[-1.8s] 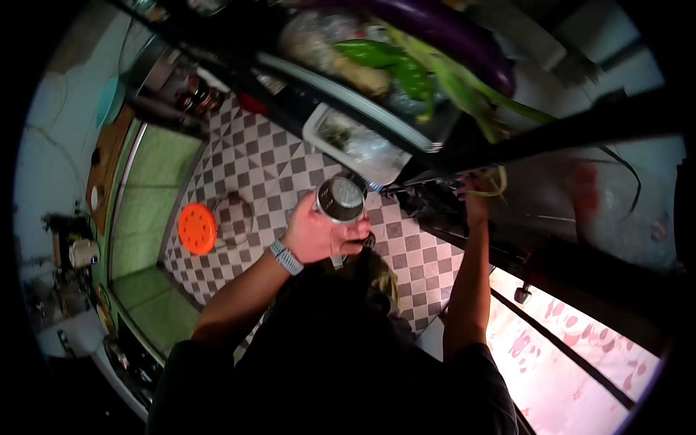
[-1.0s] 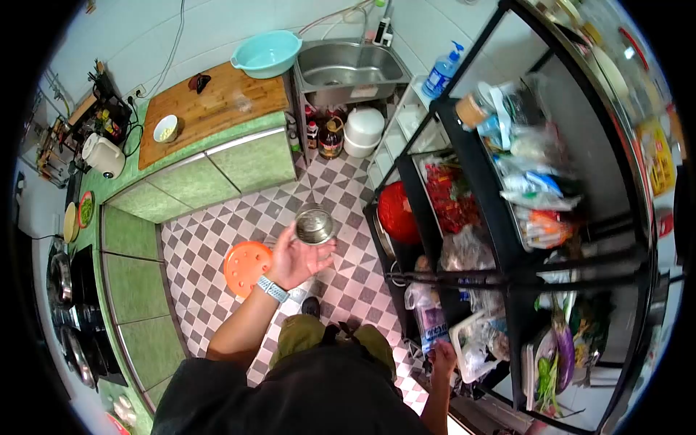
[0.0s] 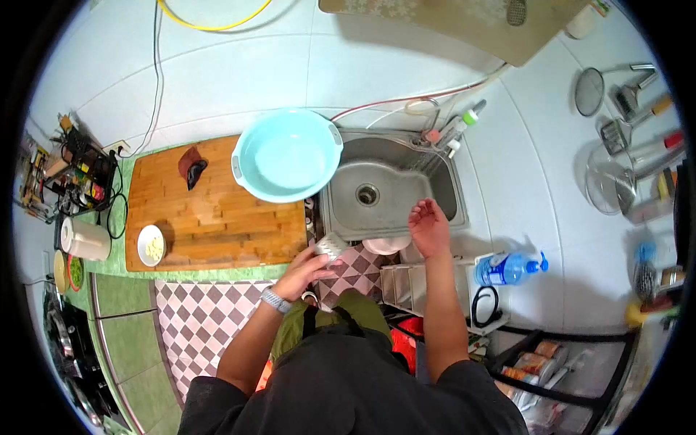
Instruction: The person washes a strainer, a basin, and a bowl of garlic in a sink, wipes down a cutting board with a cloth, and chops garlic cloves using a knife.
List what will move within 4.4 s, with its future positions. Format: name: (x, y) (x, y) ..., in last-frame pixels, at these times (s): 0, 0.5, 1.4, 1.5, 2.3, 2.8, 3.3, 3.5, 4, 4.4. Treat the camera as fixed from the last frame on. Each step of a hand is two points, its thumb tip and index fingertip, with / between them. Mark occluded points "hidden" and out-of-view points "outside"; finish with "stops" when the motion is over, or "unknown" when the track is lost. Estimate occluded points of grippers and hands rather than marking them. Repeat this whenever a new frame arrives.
metal sink strainer: (331, 247) (391, 161) (434, 141) (434, 144) (438, 145) (437, 148) (427, 148) (416, 154) (404, 163) (376, 182)
left hand: (323, 256)/(328, 246) (392, 191)/(377, 179) (426, 169)/(425, 148) (427, 172)/(426, 150) (414, 154)/(413, 149) (395, 170)/(397, 172) (366, 202)/(367, 201) (354, 209)/(355, 208) (333, 209)/(335, 207) (310, 212)/(311, 211)
right hand: (434, 202)/(428, 201) (433, 155)/(429, 150) (428, 161)/(428, 156) (431, 160)/(428, 158) (433, 157)/(426, 156) (437, 162)/(423, 157) (430, 160)/(419, 156) (420, 162)/(412, 159) (408, 166)/(399, 170) (369, 194)/(380, 189)

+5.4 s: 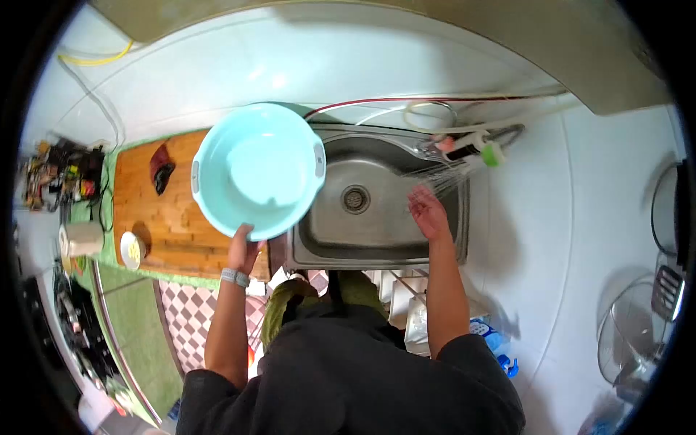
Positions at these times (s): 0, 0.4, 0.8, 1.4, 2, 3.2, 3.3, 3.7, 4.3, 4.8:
light blue plastic basin: (259, 172) (353, 211) (376, 214) (382, 221) (385, 221) (387, 211) (382, 207) (379, 198) (366, 186) (363, 188)
pink sponge: (444, 144) (444, 144) (438, 143) (439, 140) (471, 197) (352, 206) (358, 229) (349, 211) (347, 206) (372, 176)
left hand: (250, 224)/(257, 222) (310, 251)/(309, 243) (336, 245)/(333, 240) (340, 252)/(336, 244) (344, 250)/(343, 245) (349, 249)/(348, 237) (344, 246)/(344, 233) (341, 238)/(341, 225) (330, 231)/(328, 216) (326, 231)/(322, 214)
right hand: (423, 196)/(422, 187) (448, 156)/(456, 135) (442, 150)/(450, 144) (440, 145)/(444, 137) (479, 192)/(476, 189) (358, 210)/(357, 201) (363, 230)/(361, 222) (354, 216)/(354, 207) (355, 205)/(353, 198) (365, 190)/(367, 184)

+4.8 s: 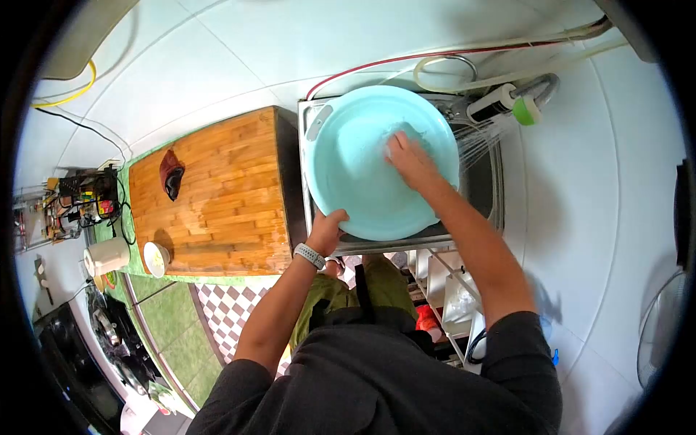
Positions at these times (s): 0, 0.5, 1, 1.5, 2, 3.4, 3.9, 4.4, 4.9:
light blue plastic basin: (382, 163) (389, 168) (380, 169) (375, 165) (380, 161) (348, 152) (330, 146) (286, 126) (320, 150)
pink sponge: (390, 148) (377, 128) (408, 157) (397, 179) (376, 191) (427, 174) (441, 146) (453, 160) (456, 97)
left hand: (345, 215)/(340, 196) (350, 220)/(346, 203) (345, 220)/(342, 205) (341, 214)/(336, 199) (345, 211)/(342, 195) (297, 197)/(288, 154) (288, 201)/(228, 163) (245, 206)/(231, 192) (294, 220)/(281, 201)
right hand: (384, 164)/(386, 158) (378, 139)/(381, 130) (405, 170)/(406, 162) (397, 186)/(394, 179) (383, 195)/(378, 187) (432, 172)/(433, 170) (455, 153)/(449, 145) (458, 160)/(455, 160) (471, 109)/(468, 105)

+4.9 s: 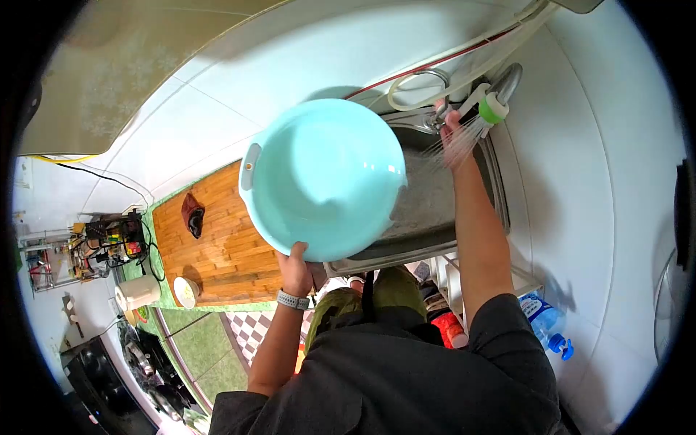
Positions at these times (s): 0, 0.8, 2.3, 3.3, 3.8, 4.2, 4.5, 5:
light blue plastic basin: (323, 179) (395, 190) (419, 184) (415, 188) (407, 189) stops
pink sponge: (440, 107) (451, 121) stops
left hand: (302, 245)/(291, 229) (363, 226)/(366, 222) (368, 223)/(373, 219) (247, 341)/(250, 330) (262, 383)/(263, 375) (264, 385)/(265, 377) (255, 398)/(255, 390) (241, 407)/(243, 400)
right hand: (454, 116)/(452, 113) (462, 163)/(453, 163) (475, 190)/(481, 180) (459, 181)/(462, 174) (461, 181)/(469, 169) (434, 208)/(433, 195) (335, 237)/(336, 228) (185, 242)/(177, 230)

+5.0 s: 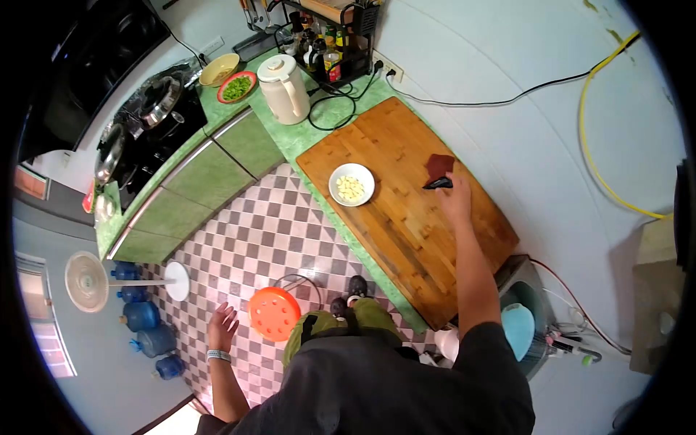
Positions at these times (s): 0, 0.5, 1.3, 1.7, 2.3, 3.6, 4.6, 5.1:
dark red-brown cloth: (438, 171) (447, 193) (437, 287) (441, 333) (471, 401) (392, 277) (454, 195) (473, 304)
left hand: (221, 311)/(226, 303) (296, 251)/(306, 245) (421, 265)/(445, 258) (445, 363)/(461, 331) (480, 410)/(488, 404) (394, 268)/(403, 272) (252, 263)/(255, 263) (251, 253)/(254, 252)
right hand: (441, 190)/(449, 176) (461, 183)/(455, 184) (411, 278)/(437, 255) (520, 281)/(519, 255) (500, 335)/(510, 327) (390, 301)/(394, 285) (443, 204)/(457, 193) (472, 303)/(484, 299)

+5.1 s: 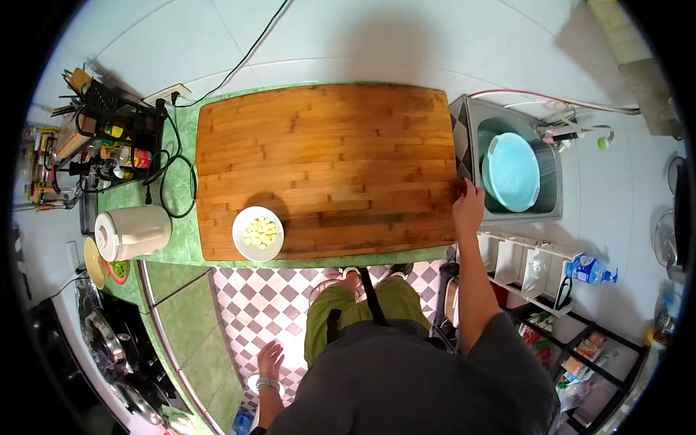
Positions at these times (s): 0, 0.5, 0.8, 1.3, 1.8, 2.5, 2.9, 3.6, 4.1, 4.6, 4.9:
dark red-brown cloth: (462, 191) (328, 189) (421, 203) (398, 230) (457, 230) (414, 142) (384, 120) (450, 165) (448, 224) (402, 262) (464, 240)
left hand: (272, 348)/(273, 342) (255, 345)/(255, 338) (257, 347)/(258, 339) (265, 359)/(266, 353) (251, 351)/(250, 343) (248, 367)/(247, 360) (277, 388)/(278, 382) (288, 391)/(288, 385) (260, 367)/(259, 361) (270, 365)/(269, 359) (292, 378)/(293, 372)
right hand: (462, 196)/(468, 181) (309, 220)/(309, 195) (421, 226)/(418, 206) (397, 251)/(392, 226) (455, 247)/(457, 229) (411, 160)/(414, 143) (390, 145)/(382, 123) (447, 183)/(448, 161) (452, 246)/(449, 230) (408, 277)/(406, 265) (480, 252)/(472, 244)

